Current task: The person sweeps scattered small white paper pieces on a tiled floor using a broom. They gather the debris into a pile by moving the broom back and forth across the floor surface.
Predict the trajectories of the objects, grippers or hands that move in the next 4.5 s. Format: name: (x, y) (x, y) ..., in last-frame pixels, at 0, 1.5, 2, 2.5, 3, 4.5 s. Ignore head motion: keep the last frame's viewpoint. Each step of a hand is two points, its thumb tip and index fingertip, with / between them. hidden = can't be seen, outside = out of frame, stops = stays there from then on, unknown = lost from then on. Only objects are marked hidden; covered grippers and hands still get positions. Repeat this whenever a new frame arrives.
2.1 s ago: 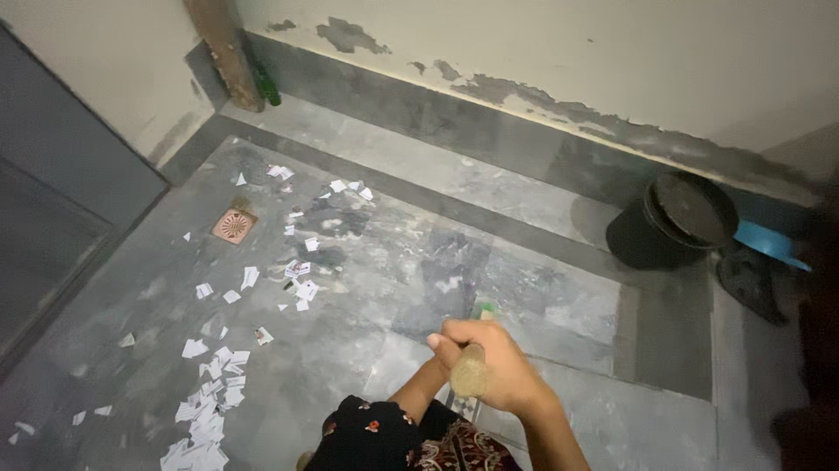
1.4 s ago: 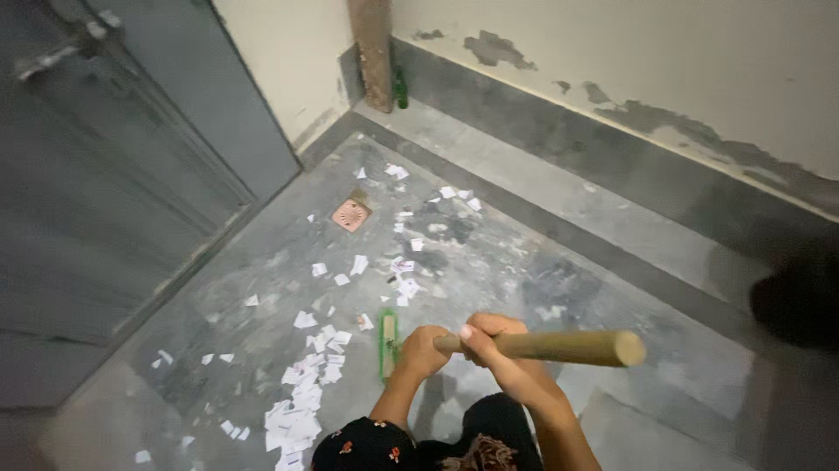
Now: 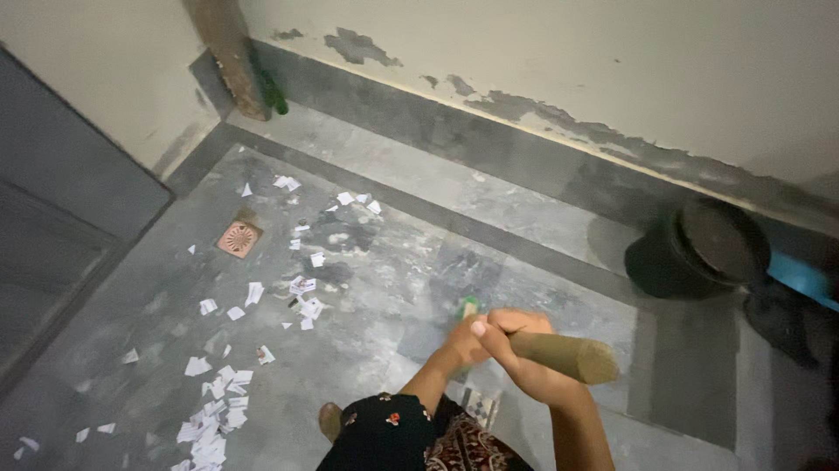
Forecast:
green broom with wooden handle: (524, 345) (421, 311) (457, 293) (314, 272) (192, 300) (316, 220)
left hand: (507, 342)/(502, 337) (425, 320)/(422, 320) (452, 299)/(456, 293) (319, 285)/(317, 285) (237, 302)/(230, 303) (334, 240)/(330, 240)
right hand: (478, 326)/(504, 354) (427, 295)/(443, 319) (408, 268)/(430, 287) (235, 257)/(273, 269) (141, 292)/(186, 294) (242, 201)/(270, 218)

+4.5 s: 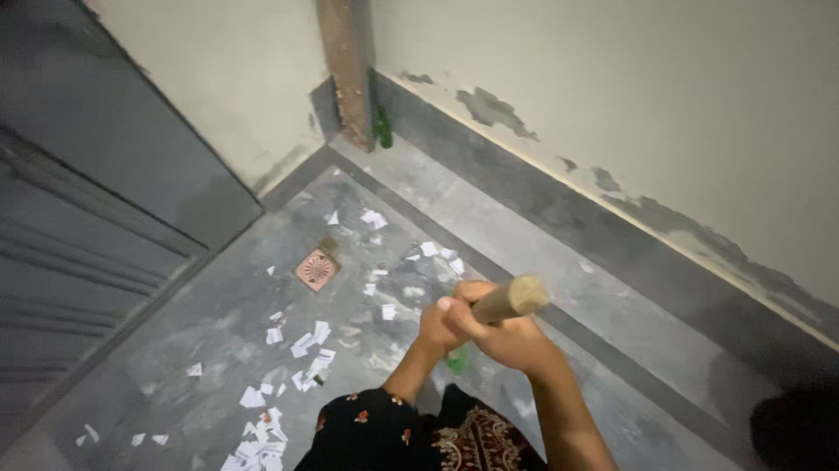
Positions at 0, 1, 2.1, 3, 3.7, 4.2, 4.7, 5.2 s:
green broom with wooden handle: (485, 310) (507, 329) (485, 302) (451, 248) (346, 299) (373, 297) (492, 349) (482, 276)
left hand: (480, 317)/(472, 312) (491, 334)/(487, 330) (448, 314)/(446, 315) (432, 254)/(426, 255) (348, 297)/(347, 298) (378, 304)/(380, 302) (496, 359)/(489, 361) (489, 290)/(500, 289)
right hand: (443, 305)/(465, 329) (548, 324)/(573, 347) (446, 301)/(474, 321) (420, 254)/(449, 253) (342, 277)/(365, 288) (373, 270)/(389, 296) (501, 322)/(501, 349) (485, 240)/(491, 269)

